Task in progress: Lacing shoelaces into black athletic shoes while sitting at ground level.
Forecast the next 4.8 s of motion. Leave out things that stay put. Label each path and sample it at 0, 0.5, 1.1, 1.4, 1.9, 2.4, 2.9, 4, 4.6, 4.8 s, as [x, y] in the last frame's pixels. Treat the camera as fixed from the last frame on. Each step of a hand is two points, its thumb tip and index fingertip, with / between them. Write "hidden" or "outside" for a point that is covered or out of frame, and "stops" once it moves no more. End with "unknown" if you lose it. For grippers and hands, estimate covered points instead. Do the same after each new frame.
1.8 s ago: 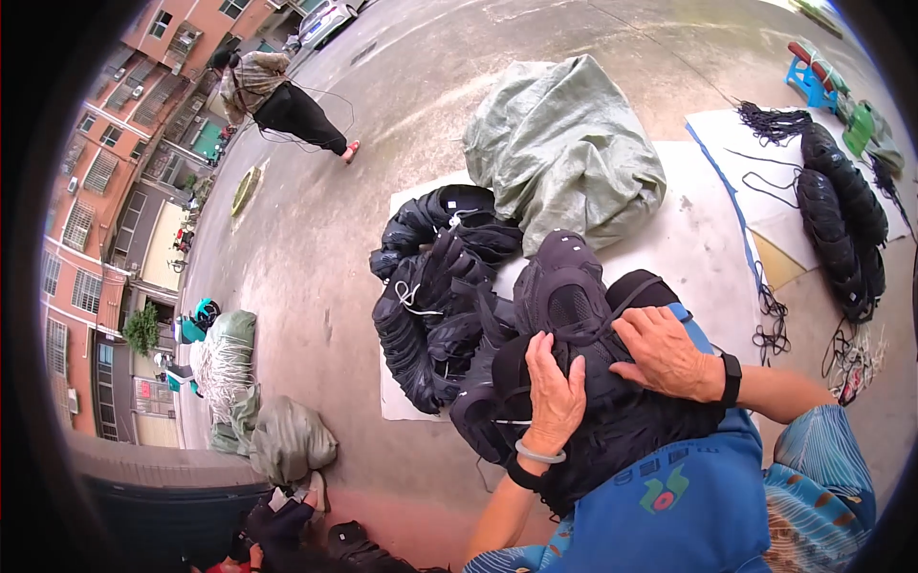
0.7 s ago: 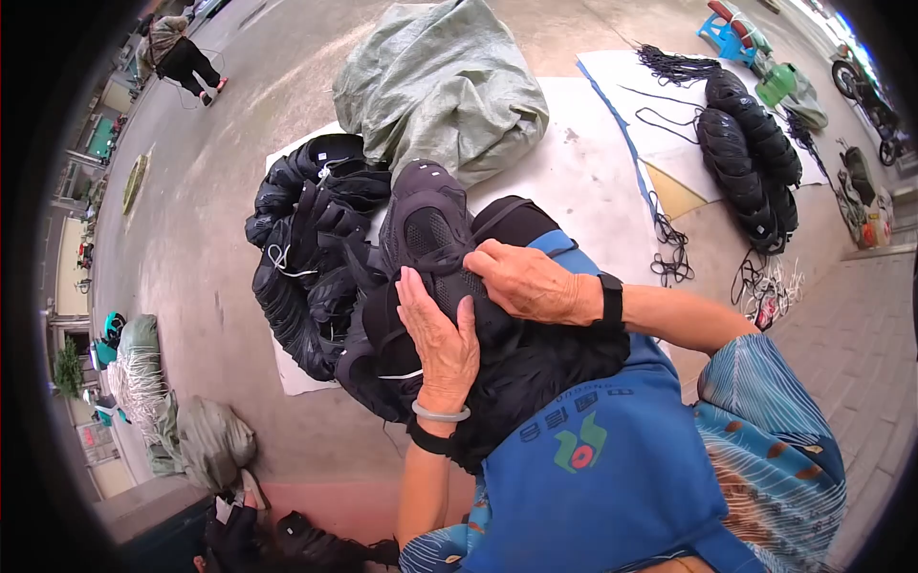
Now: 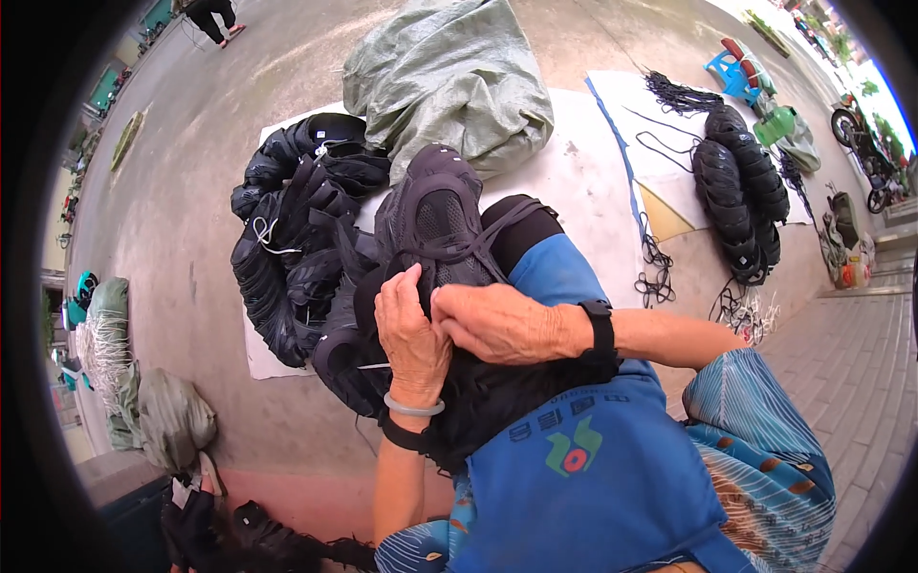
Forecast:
black athletic shoe upper: [442, 229] [442, 233] [439, 247] [463, 241] [483, 228] [460, 237] [448, 241] [452, 235] stops
black flat shoelace: [453, 254] [426, 262] [441, 278] [484, 297] [494, 295] [460, 263] [450, 268] [459, 263] stops
left hand: [437, 294]/[417, 265] [421, 286]/[417, 268] [464, 275]/[496, 283] [655, 428]/[655, 419] [474, 301]/[529, 304] [474, 308]/[494, 330] [455, 320]/[474, 343] [441, 276]/[430, 268] [422, 265]/[420, 253] [422, 262]/[419, 262]
right hand: [451, 326]/[448, 314] [443, 281]/[442, 272] [537, 461]/[552, 448] [498, 289]/[492, 335] [671, 473]/[641, 480] [496, 276]/[499, 268] [474, 263]/[482, 266] [475, 309]/[482, 323] [470, 308]/[470, 327] [472, 304]/[473, 325]

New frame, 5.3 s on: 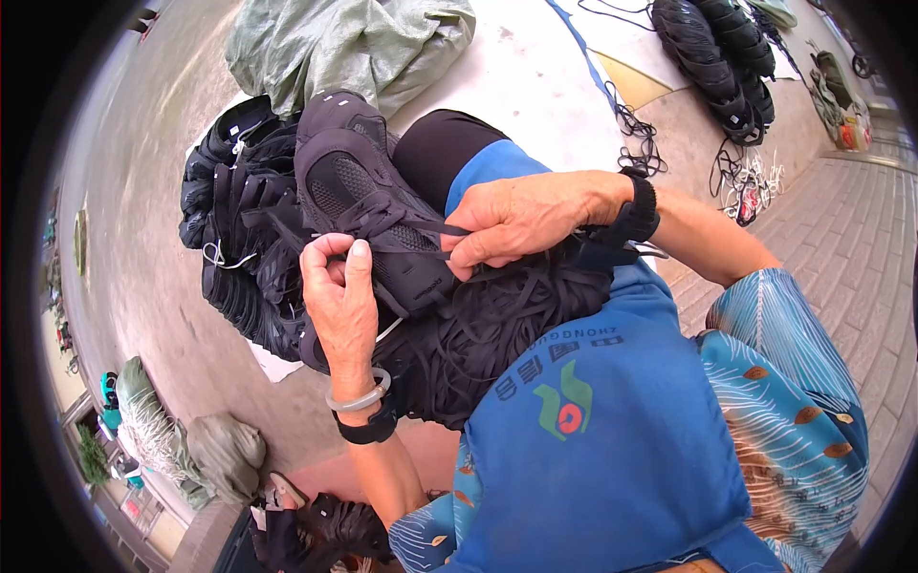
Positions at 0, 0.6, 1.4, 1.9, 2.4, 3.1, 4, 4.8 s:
black athletic shoe upper: [361, 201] [346, 204] [356, 202] [346, 211] [355, 205] [368, 195] [356, 209] [356, 207]
black flat shoelace: [387, 229] [369, 225] [373, 230] [375, 244] [372, 237] [398, 216] [372, 241] [371, 236]
left hand: [350, 240]/[342, 240] [340, 245]/[310, 225] [372, 280]/[398, 286] [455, 325]/[472, 351] [266, 455]/[281, 463] [259, 547]/[253, 531] [313, 273]/[313, 268] [338, 283]/[338, 278]
right hand: [459, 276]/[475, 281] [423, 273]/[442, 257] [422, 366]/[424, 350] [403, 287]/[406, 304] [494, 152]/[498, 171] [534, 77]/[529, 76] [510, 198]/[502, 185] [455, 220]/[459, 211]

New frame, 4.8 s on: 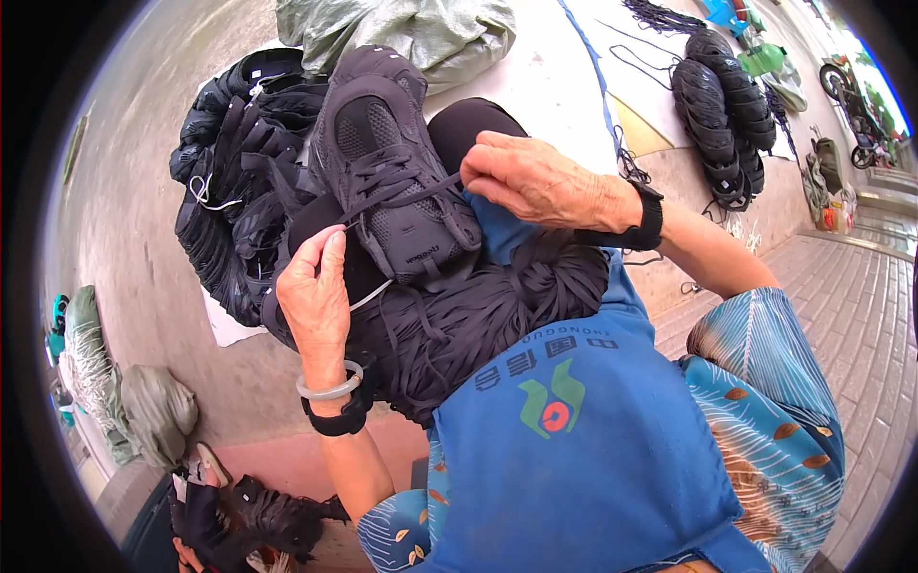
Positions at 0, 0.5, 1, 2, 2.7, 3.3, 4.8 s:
black athletic shoe upper: [382, 160] [385, 161] [383, 160] [383, 157] [377, 148] [377, 141] [370, 136]
black flat shoelace: [387, 193] [387, 182] [387, 181] [387, 179] [380, 180] [380, 176] [356, 178]
left hand: [338, 234]/[336, 232] [338, 221]/[344, 227] [335, 208]/[341, 218] [343, 205]/[337, 215] [346, 209]/[339, 216] [343, 200]/[335, 207] [339, 191]/[337, 194]
right hand: [476, 198]/[481, 191] [461, 147]/[461, 139] [446, 177]/[446, 169] [437, 173]/[444, 177] [439, 224]/[443, 194] [427, 207]/[417, 185] [365, 204]/[377, 197]

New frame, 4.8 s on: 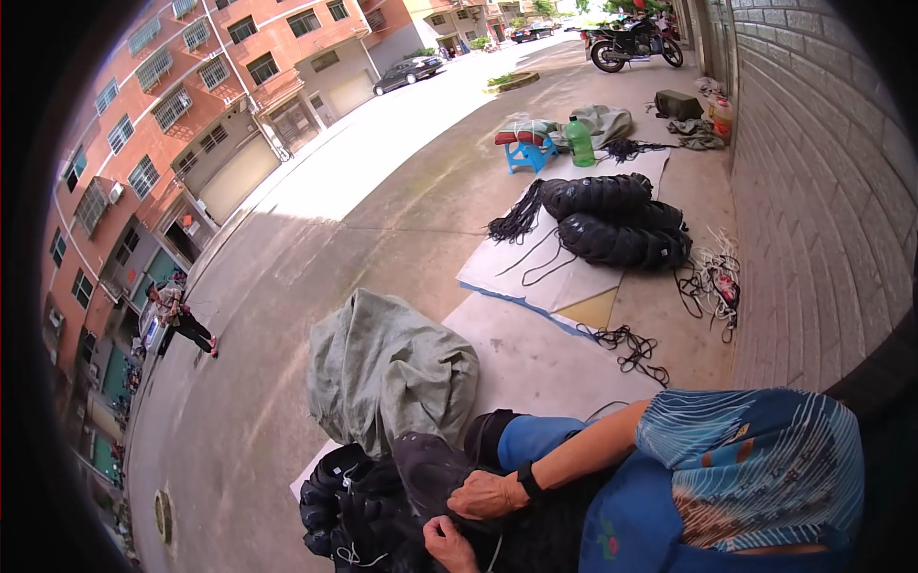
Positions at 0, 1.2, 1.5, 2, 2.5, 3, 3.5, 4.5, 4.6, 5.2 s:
black flat shoelace: [448, 504] [457, 490] [454, 493] [455, 491] [455, 488] [453, 491] [464, 486] [460, 494] stops
left hand: [444, 516]/[445, 518] [452, 519]/[453, 520] [451, 517]/[450, 520] [449, 515]/[446, 518] [452, 514]/[453, 518] [467, 512]/[506, 507] [622, 491]/[620, 492] [488, 512]/[508, 515] [489, 513]/[508, 516] [499, 529]/[517, 537]
right hand: [462, 514]/[465, 507] [473, 514]/[467, 505] [469, 512]/[464, 505] [469, 512]/[466, 506] [469, 512]/[470, 508] [563, 566]/[568, 564] [485, 495]/[510, 520] [477, 481]/[478, 473] [478, 481]/[479, 473] [492, 489]/[485, 482]

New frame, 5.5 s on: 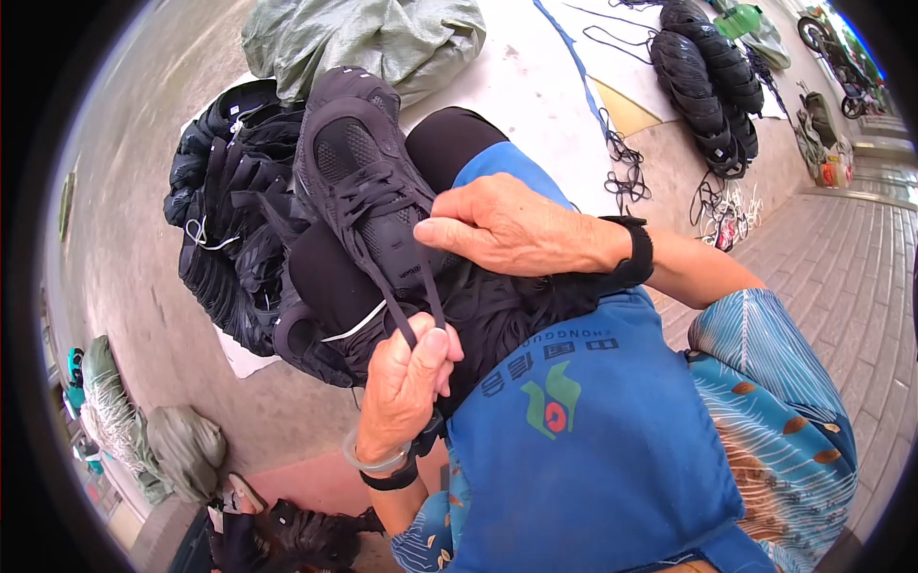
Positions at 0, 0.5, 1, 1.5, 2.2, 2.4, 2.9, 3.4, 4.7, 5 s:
left hand: [440, 327]/[455, 355] [359, 246]/[354, 239] [346, 222]/[352, 232] [351, 238]/[358, 242] [356, 289]/[383, 313] [367, 301]/[391, 333] [397, 355]/[414, 389] [210, 471]/[216, 474] [325, 261]/[325, 270] [292, 269]/[292, 253]
right hand: [422, 238]/[447, 236] [424, 272]/[429, 290] [447, 246]/[454, 268] [384, 314]/[401, 300] [436, 323]/[444, 319] [437, 284]/[445, 296] [405, 235]/[394, 260] [508, 145]/[517, 161] [512, 208]/[511, 196] [510, 226]/[501, 209]

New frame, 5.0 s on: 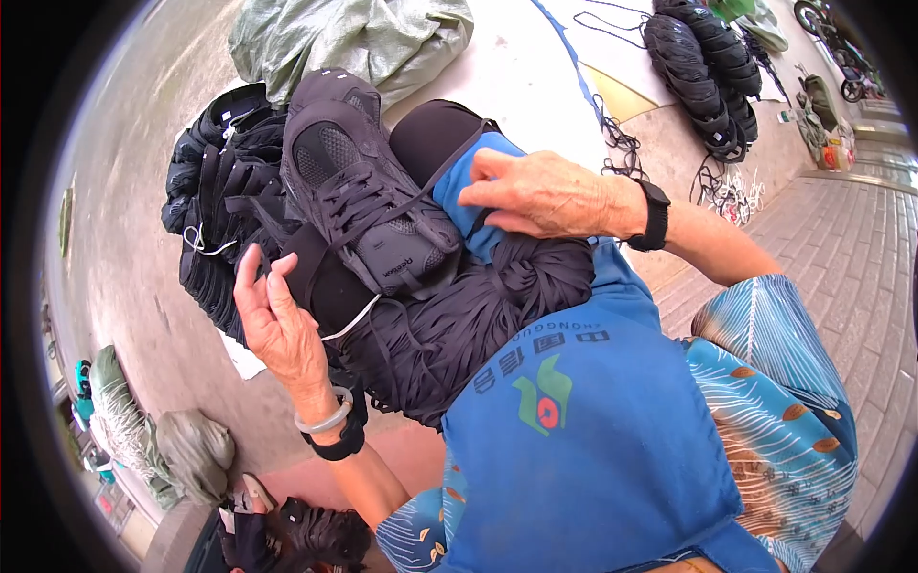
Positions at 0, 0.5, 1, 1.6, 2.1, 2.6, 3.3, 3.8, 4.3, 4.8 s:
left hand: [281, 271]/[281, 255] [328, 276]/[331, 277] [328, 254]/[338, 260] [319, 253]/[323, 250] [323, 253]/[325, 252] [316, 254]/[321, 258] [323, 246]/[328, 247] [334, 238]/[330, 240] [342, 237]/[333, 246] [352, 259]/[325, 248]
right hand: [497, 218]/[486, 201] [497, 214]/[494, 205] [483, 217]/[477, 205] [435, 197]/[435, 194] [416, 189]/[417, 184] [409, 192]/[415, 188] [412, 191]/[422, 202] [413, 186]/[426, 198] [401, 191]/[409, 186] [427, 239]/[424, 204]

